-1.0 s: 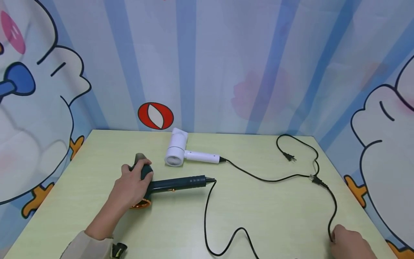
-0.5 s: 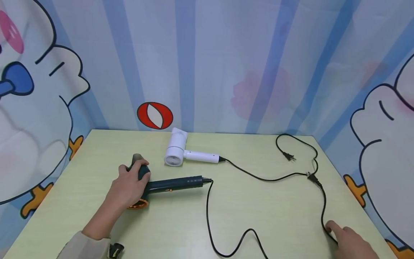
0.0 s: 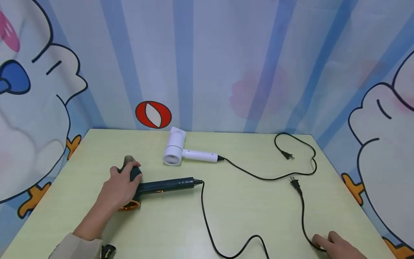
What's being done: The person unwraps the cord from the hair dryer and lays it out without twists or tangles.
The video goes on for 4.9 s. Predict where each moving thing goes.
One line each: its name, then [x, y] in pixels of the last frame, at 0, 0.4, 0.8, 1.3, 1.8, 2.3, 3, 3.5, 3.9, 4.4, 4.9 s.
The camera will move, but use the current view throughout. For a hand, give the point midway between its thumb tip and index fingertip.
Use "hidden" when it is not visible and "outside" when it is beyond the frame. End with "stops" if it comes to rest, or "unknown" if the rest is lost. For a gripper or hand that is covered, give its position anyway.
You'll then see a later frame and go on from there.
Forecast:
dark green hair dryer: [147, 189] [143, 188] [128, 189] [113, 184] [113, 184] [113, 184] [109, 176] [117, 169] [130, 166] [142, 163] [142, 163]
black power cord of the dark green hair dryer: hidden [255, 240] [250, 239] [247, 225] [248, 225] [247, 228] [245, 221] [245, 216] [241, 217] [236, 221] [236, 221]
left hand: [145, 167] [144, 166] [136, 166] [124, 163] [124, 162] [124, 162] [113, 150] [123, 144] [136, 141] [150, 139] [151, 139]

